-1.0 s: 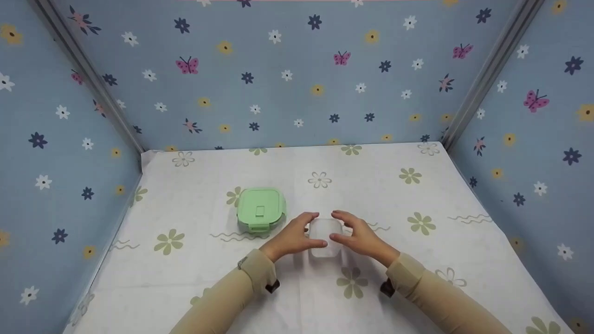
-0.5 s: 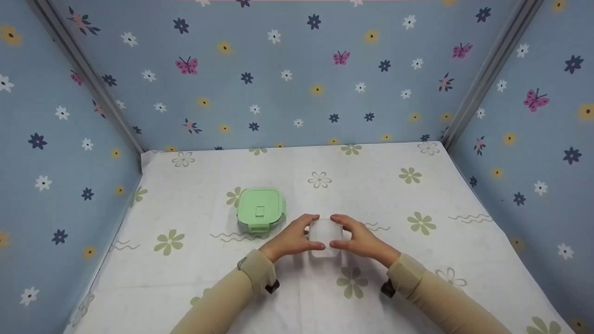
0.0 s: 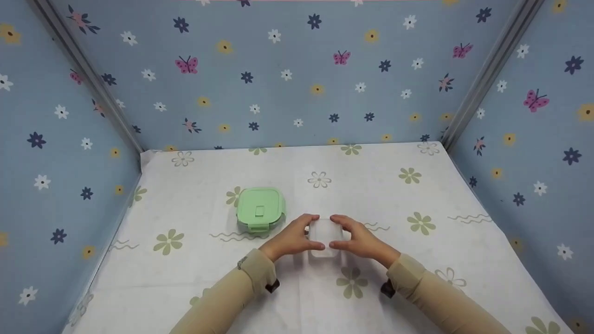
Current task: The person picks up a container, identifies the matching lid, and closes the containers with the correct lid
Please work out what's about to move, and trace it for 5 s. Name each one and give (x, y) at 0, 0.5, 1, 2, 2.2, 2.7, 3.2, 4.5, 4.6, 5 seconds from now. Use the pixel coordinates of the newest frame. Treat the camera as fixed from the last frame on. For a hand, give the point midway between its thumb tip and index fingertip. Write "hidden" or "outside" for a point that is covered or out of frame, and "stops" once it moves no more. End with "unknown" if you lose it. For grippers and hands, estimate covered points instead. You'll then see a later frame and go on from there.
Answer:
left hand: (315, 226) (315, 226) (311, 225) (312, 223) (310, 217) stops

